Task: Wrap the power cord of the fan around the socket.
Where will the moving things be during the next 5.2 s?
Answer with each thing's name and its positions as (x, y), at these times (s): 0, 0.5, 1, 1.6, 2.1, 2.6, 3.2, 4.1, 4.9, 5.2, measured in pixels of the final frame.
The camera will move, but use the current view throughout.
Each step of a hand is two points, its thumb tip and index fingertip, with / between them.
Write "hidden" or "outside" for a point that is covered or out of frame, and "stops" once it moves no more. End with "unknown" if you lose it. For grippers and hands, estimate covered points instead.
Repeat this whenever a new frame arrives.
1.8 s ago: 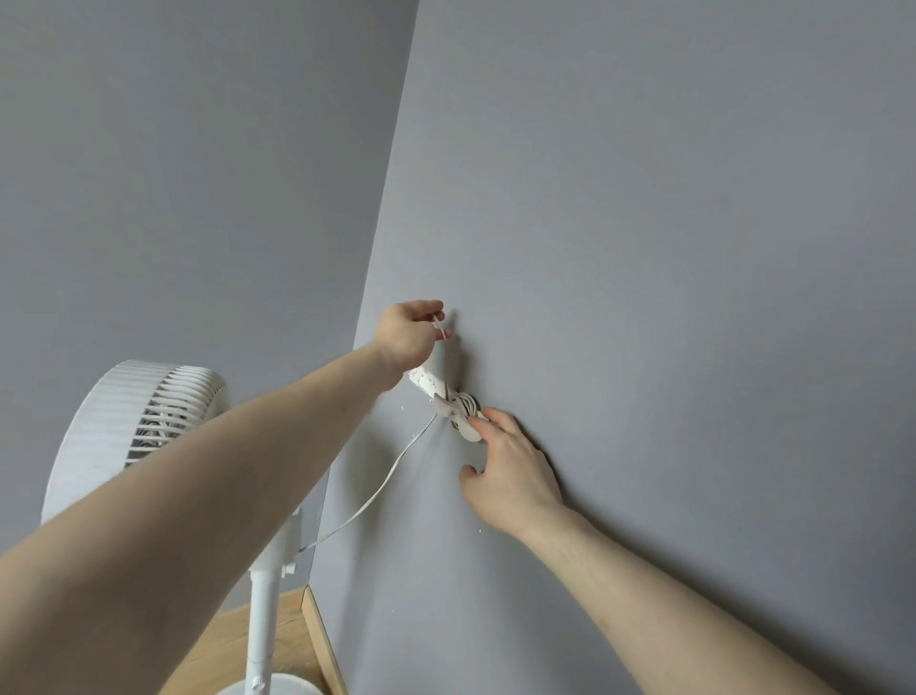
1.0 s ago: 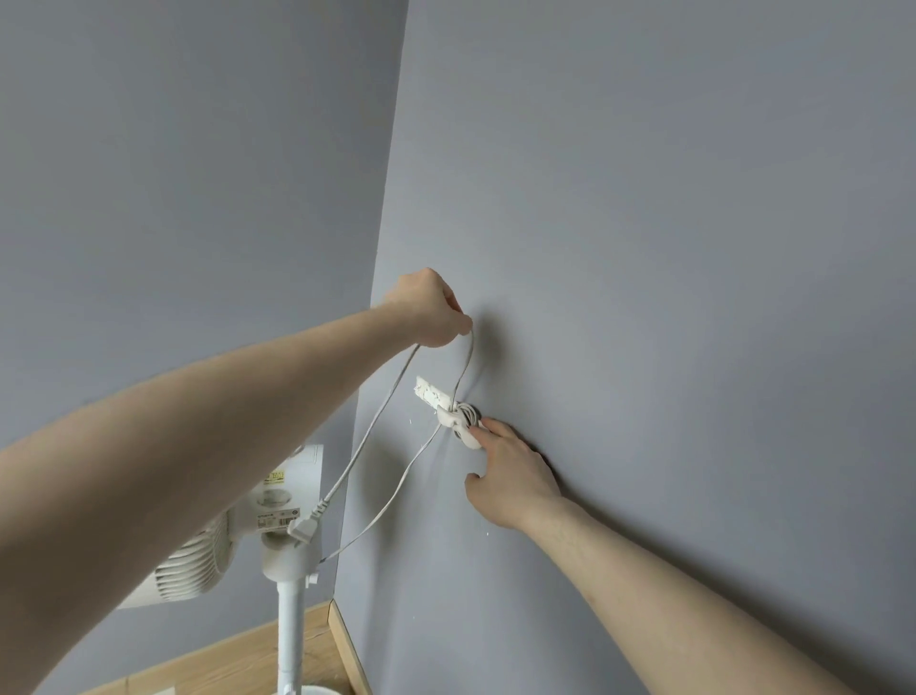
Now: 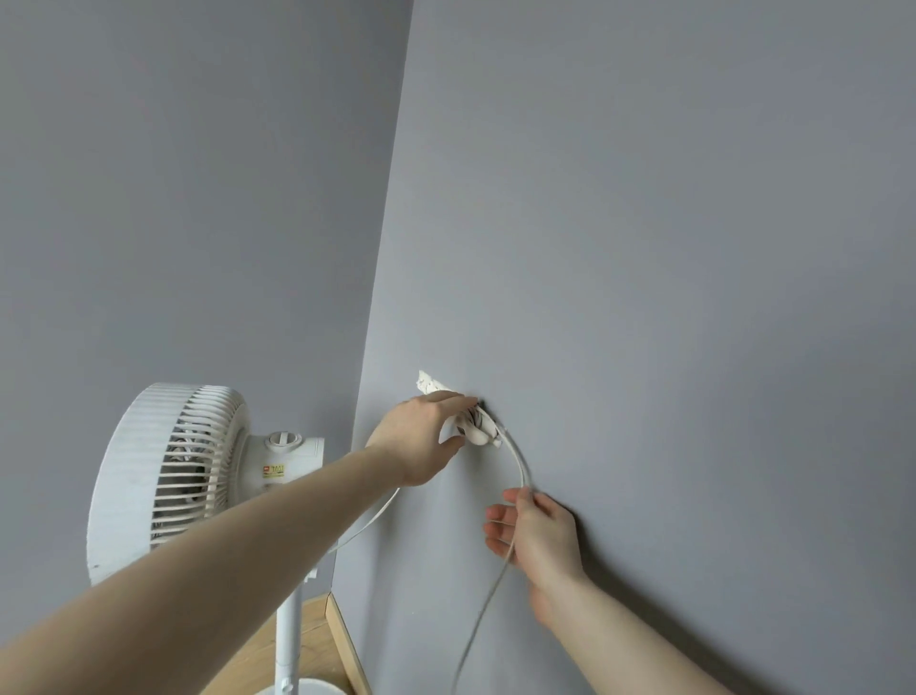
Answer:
white power cord with plug: (520, 461) (483, 475) (473, 457) (449, 449) (448, 437) (444, 392) (453, 388) (509, 456) (478, 463) (476, 458)
left hand: (459, 433)/(476, 396) (451, 426)/(473, 408) (396, 425)/(417, 400) (399, 471)/(419, 476) (396, 425)/(412, 415) (411, 370)/(437, 353) (439, 348)/(441, 349) (442, 429)/(466, 397) (414, 437)/(475, 420) (414, 437)/(476, 418)
right hand: (525, 495)/(503, 501) (470, 527)/(454, 515) (457, 481)/(447, 481) (434, 468)/(432, 449) (471, 459)/(453, 436) (468, 465)/(464, 419) (475, 465)/(461, 424) (515, 495)/(500, 492) (459, 502)/(446, 490) (466, 480)/(462, 466)

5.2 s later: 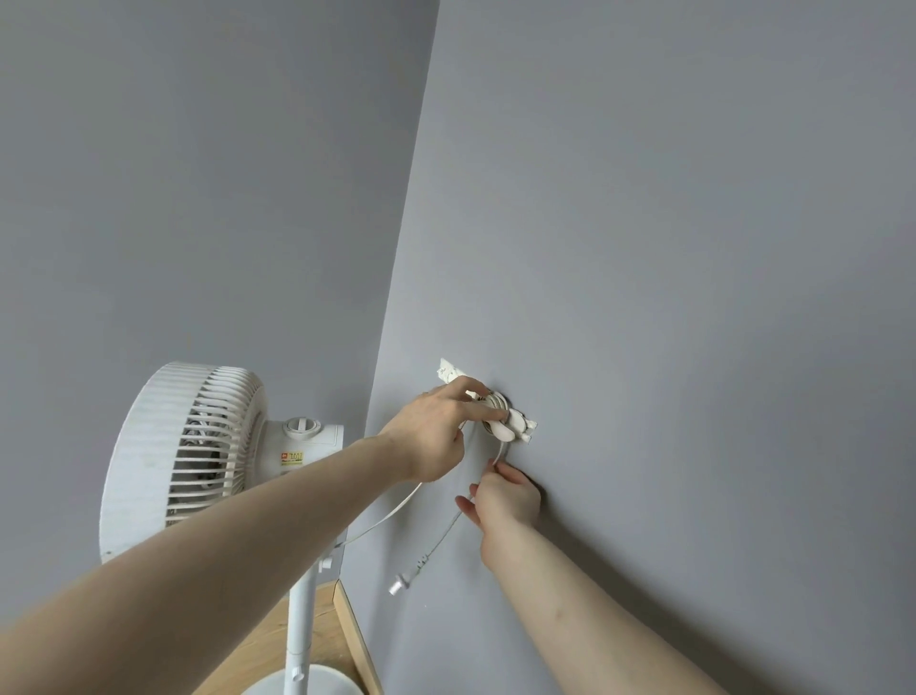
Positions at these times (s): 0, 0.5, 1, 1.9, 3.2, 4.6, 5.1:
white power cord with plug: (501, 451) (482, 439) (479, 437) (471, 381) (498, 397) (495, 404) (496, 404)
left hand: (439, 427)/(504, 410) (419, 460)/(431, 443) (436, 462)/(462, 435) (447, 361)/(475, 344) (473, 459)/(520, 437) (382, 440)/(420, 422) (261, 436)/(258, 374)
right hand: (491, 474)/(486, 459) (474, 463)/(467, 442) (466, 469)/(463, 437) (500, 464)/(495, 409) (542, 523)/(535, 485) (491, 493)/(489, 434) (419, 549)/(436, 492)

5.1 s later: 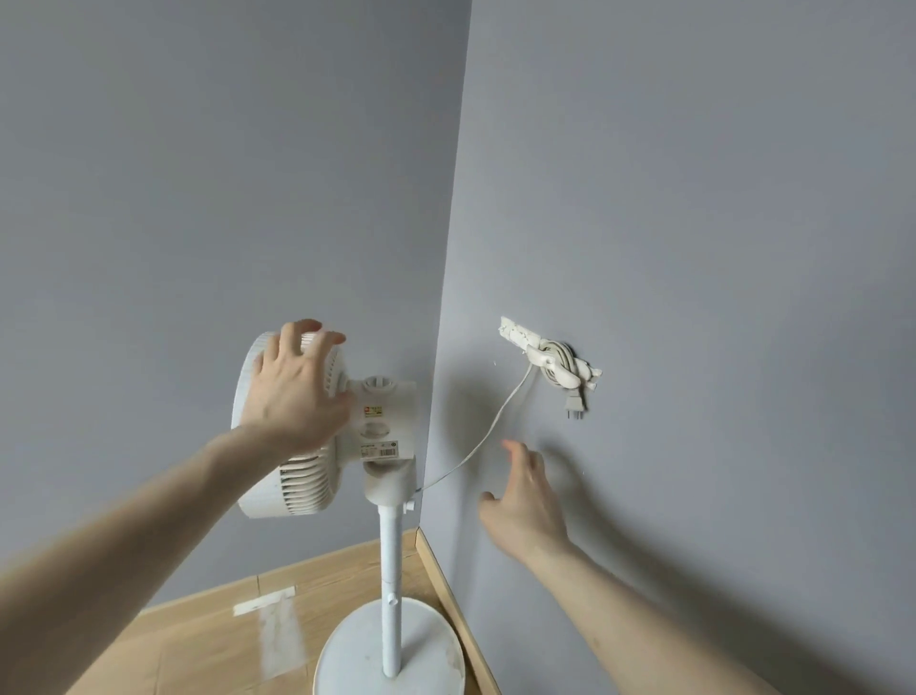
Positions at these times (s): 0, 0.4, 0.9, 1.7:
white pedestal fan: (361, 430) (302, 436) (311, 431) (303, 439)
left hand: (347, 392)/(339, 338) (303, 437)/(234, 403) (305, 458)/(253, 427) (307, 465)/(251, 430)
right hand: (493, 490)/(505, 441) (393, 523)/(416, 490) (370, 496)/(404, 464) (386, 495)/(413, 448)

